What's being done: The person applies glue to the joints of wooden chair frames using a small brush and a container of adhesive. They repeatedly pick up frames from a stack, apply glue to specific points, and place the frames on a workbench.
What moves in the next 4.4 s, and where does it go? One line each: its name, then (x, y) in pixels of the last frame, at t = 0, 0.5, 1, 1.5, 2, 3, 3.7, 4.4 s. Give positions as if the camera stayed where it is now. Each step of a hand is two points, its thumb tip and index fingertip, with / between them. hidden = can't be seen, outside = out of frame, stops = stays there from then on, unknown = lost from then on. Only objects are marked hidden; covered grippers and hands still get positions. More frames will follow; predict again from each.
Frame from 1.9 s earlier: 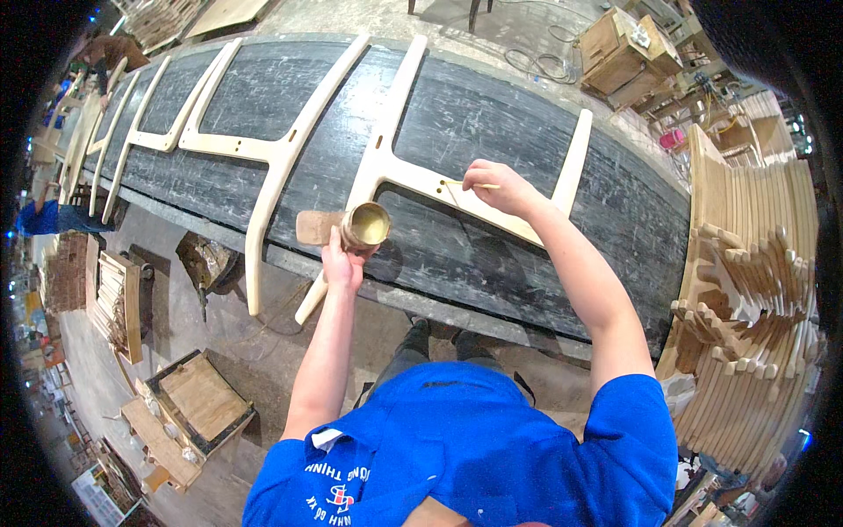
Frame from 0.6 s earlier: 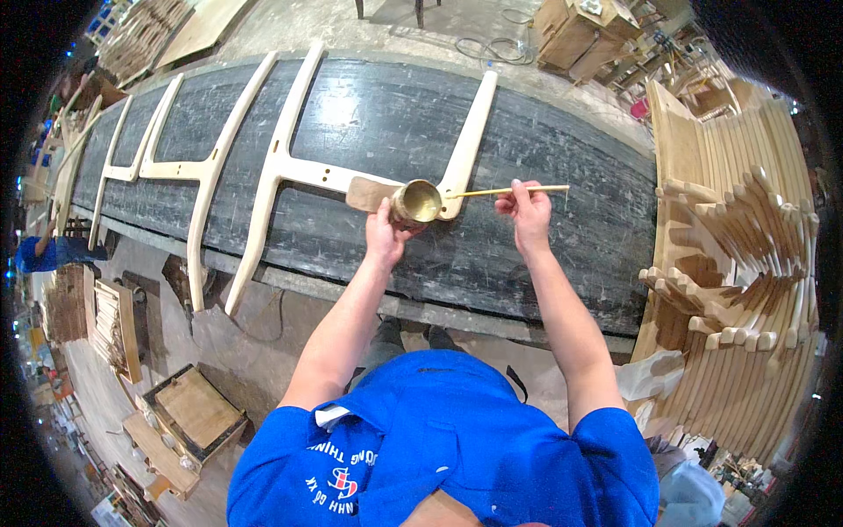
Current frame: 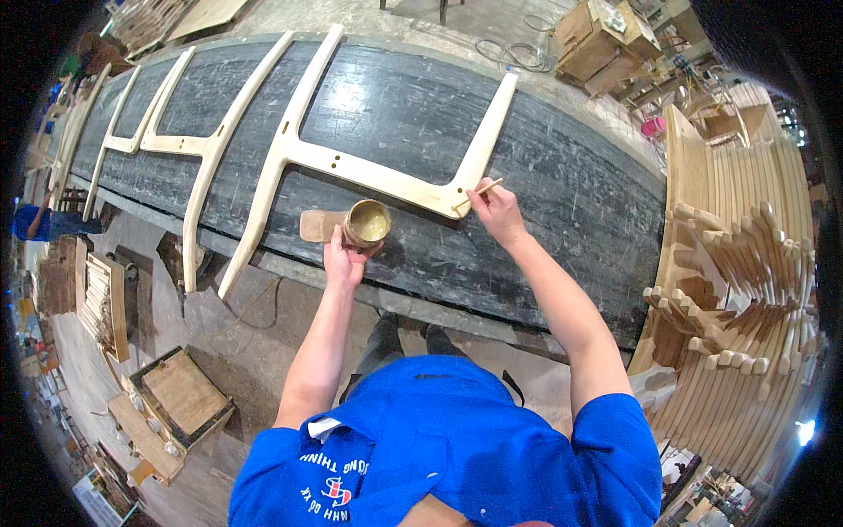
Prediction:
glue cup with wooden paddle base: (362, 224) (354, 226) (347, 228) (430, 246) (505, 241) (501, 246) (460, 250) (459, 255)
thin yellow glue brush: (479, 194) (489, 173) (471, 178) (651, 201) hidden hidden (711, 405) hidden
h-shaped wooden chair side frame: hidden hidden hidden hidden hidden (816, 242) (799, 222) (562, 237)
left hand: (336, 226)/(351, 216) (331, 229)/(345, 219) (322, 229)/(337, 219) (413, 224)/(419, 223) (514, 225)/(509, 224) (504, 234)/(499, 231) (447, 245)/(448, 236) (446, 249)/(458, 244)
right hand: (469, 192)/(478, 193) (481, 169)/(487, 173) (465, 182)/(468, 179) (662, 199)/(647, 196) (807, 290)/(801, 278) unknown

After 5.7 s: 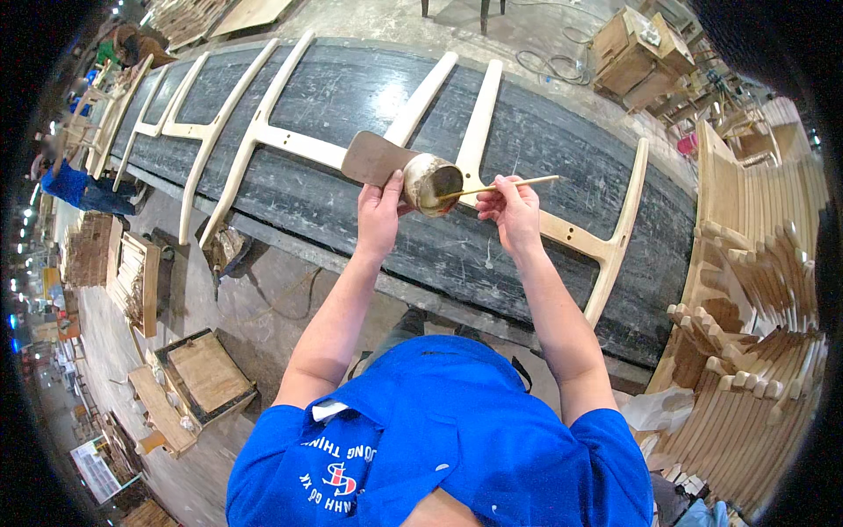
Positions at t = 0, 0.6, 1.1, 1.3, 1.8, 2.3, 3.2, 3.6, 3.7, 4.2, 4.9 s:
glue cup with wooden paddle base: (424, 180) (445, 178) (388, 219) (376, 233) (371, 240) (368, 240) (515, 209) (564, 225) (562, 225) (499, 235) (492, 244)
thin yellow glue brush: (501, 187) (502, 191) (485, 172) (477, 171) (479, 153) (466, 152) (577, 240) (605, 259) (620, 254) (620, 218) (610, 214)
left hand: (397, 173)/(402, 168) (419, 172)/(431, 169) (368, 219)/(377, 212) (356, 235)/(363, 228) (352, 242)/(360, 235) (348, 241)/(357, 234) (495, 198)/(500, 196) (549, 213)/(551, 211) (548, 213)/(550, 211) (482, 228)/(490, 228) (477, 239)/(481, 234)
right hand: (503, 176)/(498, 183) (515, 181)/(510, 190) (478, 171)/(486, 172) (471, 172)/(478, 171) (471, 154)/(478, 154) (458, 153)/(466, 153) (587, 239)/(583, 238) (616, 256)/(610, 260) (631, 251)/(625, 254) (616, 213)/(619, 219) (603, 213)/(605, 216)

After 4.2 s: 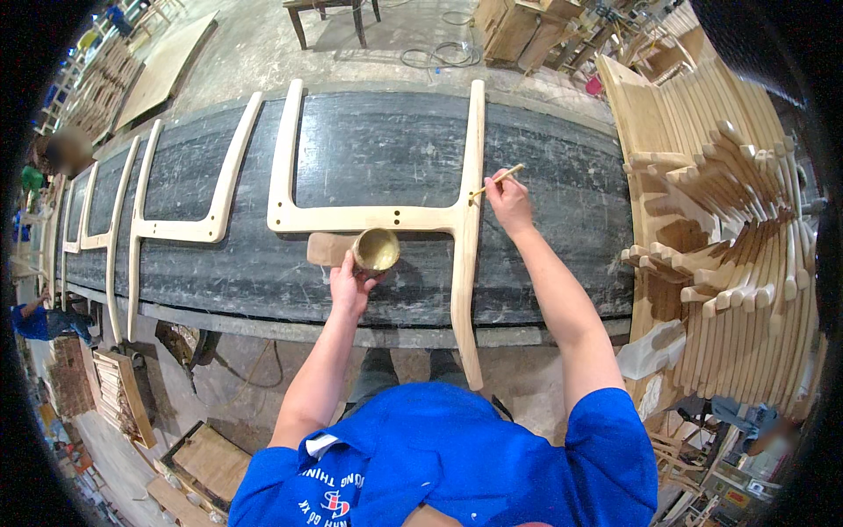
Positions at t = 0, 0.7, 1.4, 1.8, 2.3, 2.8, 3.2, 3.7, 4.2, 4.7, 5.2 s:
glue cup with wooden paddle base: (370, 250) (368, 261) (394, 266) (408, 244) (385, 227) (342, 250) (329, 277) (328, 286) (321, 295) (382, 258) (524, 261)
thin yellow glue brush: (497, 180) (484, 181) (483, 185) (472, 214) (457, 218) (438, 191) (416, 200) (407, 193) (419, 212) (763, 137) hidden
left hand: (348, 250)/(360, 246) (349, 262)/(355, 255) (375, 271)/(380, 263) (385, 245)/(391, 241) (361, 230)/(373, 225) (322, 256)/(327, 246) (312, 284)/(316, 274) (311, 295)/(315, 284) (305, 304)/(313, 292) (369, 264)/(375, 244) (519, 262)/(523, 242)
right hand: (489, 177)/(496, 182) (475, 183)/(480, 185) (478, 185)/(482, 183) (461, 218)/(463, 221) (460, 212)/(458, 212) (429, 188)/(435, 195) (405, 205)/(415, 205) (398, 197)/(406, 194) (421, 215)/(417, 214) (771, 134)/(776, 124) unknown

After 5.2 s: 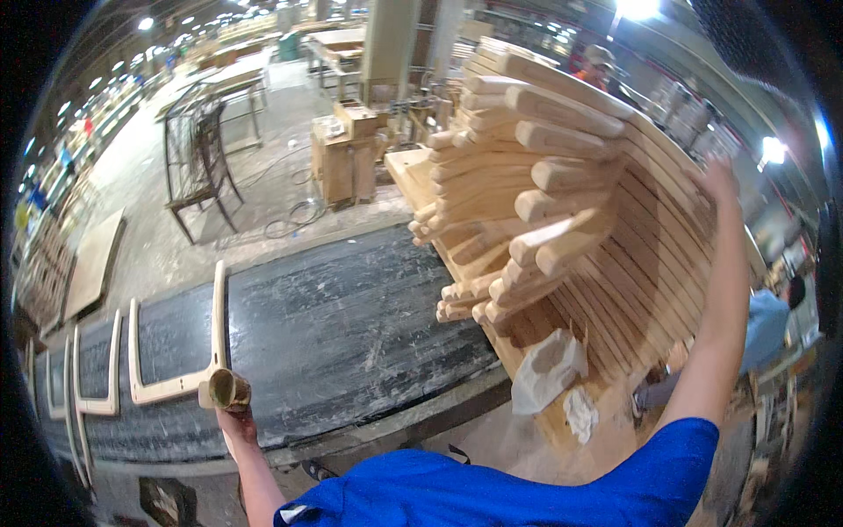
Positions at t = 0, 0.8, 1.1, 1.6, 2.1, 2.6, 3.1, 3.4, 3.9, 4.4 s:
glue cup with wooden paddle base: (225, 390) (210, 428) (198, 478) (203, 471) (221, 406) (200, 386) (230, 369) (248, 355) (246, 386) (248, 412)
thin yellow glue brush: hidden hidden (279, 269) (296, 317) (230, 385) (238, 353) (262, 336) (280, 332) (255, 313) (247, 329)
h-shaped wooden chair side frame: (665, 142) (461, 64) (339, 217) (340, 322) (324, 337) stops
left hand: (216, 391)/(221, 377) (200, 432)/(201, 419) (189, 483)/(188, 472) (189, 474)/(194, 467) (201, 408)/(209, 401) (180, 397)/(184, 389) (212, 376)/(220, 369) (230, 361)/(238, 357) (231, 393)/(236, 389) (236, 421)/(239, 416)
right hand: (682, 167)/(708, 151) (524, 83)/(545, 46) (282, 279)/(280, 239) (281, 334)/(283, 322) (227, 391)/(226, 389) (228, 353)/(231, 359) (263, 330)/(262, 331) (281, 322)/(283, 328) (250, 317)/(256, 314) (245, 333)/(248, 329)

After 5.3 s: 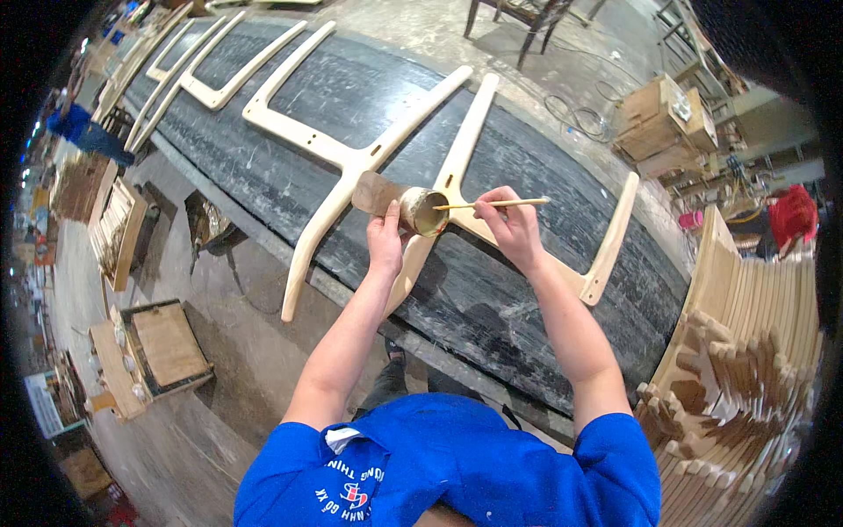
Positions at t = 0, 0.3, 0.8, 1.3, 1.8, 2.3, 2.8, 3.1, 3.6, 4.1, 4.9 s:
glue cup with wooden paddle base: (416, 209) (455, 206) (477, 216) (496, 230) (489, 230) (457, 243) (432, 272) (430, 278) (448, 278) (549, 278) (587, 285)
thin yellow glue brush: (491, 204) (548, 224) (556, 238) (562, 240) (560, 253) (559, 229) (528, 229) (535, 219) (536, 235) (618, 296) (631, 309)
left hand: (393, 202)/(400, 201) (425, 196)/(433, 193) (451, 205)/(463, 204) (475, 220)/(482, 217) (467, 222)/(475, 217) (434, 238)/(443, 234) (409, 272)/(419, 263) (407, 279)/(419, 270) (424, 276)/(427, 265) (528, 274)/(528, 258) (576, 275)/(576, 274)
right hand: (480, 205)/(483, 205) (535, 216)/(532, 220) (561, 237)/(561, 233) (560, 233)/(558, 240) (567, 250)/(565, 248) (554, 223)/(555, 231) (519, 227)/(528, 228) (527, 218)/(535, 220) (530, 235)/(535, 233) (610, 291)/(604, 293) (640, 305)/(635, 309)

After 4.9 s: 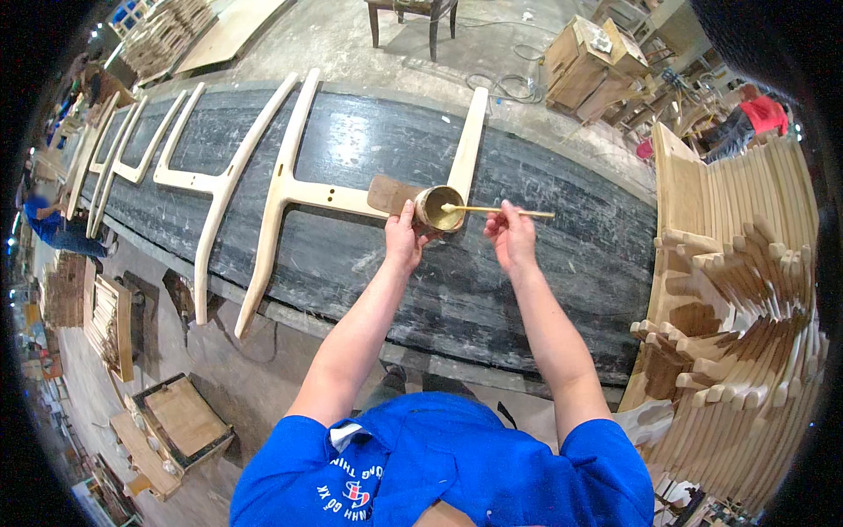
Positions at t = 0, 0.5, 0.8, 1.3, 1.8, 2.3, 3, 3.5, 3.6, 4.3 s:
glue cup with wooden paddle base: (433, 207) (377, 246) (373, 253) (373, 256) (373, 253) (372, 241) (537, 325) (503, 319) (494, 326) (419, 342)
thin yellow glue brush: (498, 211) (468, 202) (464, 201) (470, 183) (452, 188) (498, 198) (728, 312) (802, 270) (801, 273) (682, 438)
h-shaped wooden chair side frame: hidden hidden hidden hidden hidden hidden hidden (816, 283) (818, 280) (731, 287)
left hand: (408, 201)/(417, 202) (354, 246)/(362, 241) (352, 254)/(358, 247) (351, 258)/(358, 250) (351, 254)/(358, 247) (351, 235)/(356, 234) (544, 309)/(541, 308) (501, 312)/(499, 303) (491, 316)/(489, 311) (407, 338)/(407, 329)
right hand: (507, 202)/(504, 209) (458, 203)/(469, 203) (455, 203)/(464, 202) (460, 186)/(470, 186) (448, 189)/(453, 188) (488, 202)/(489, 200) (741, 302)/(742, 290) unknown

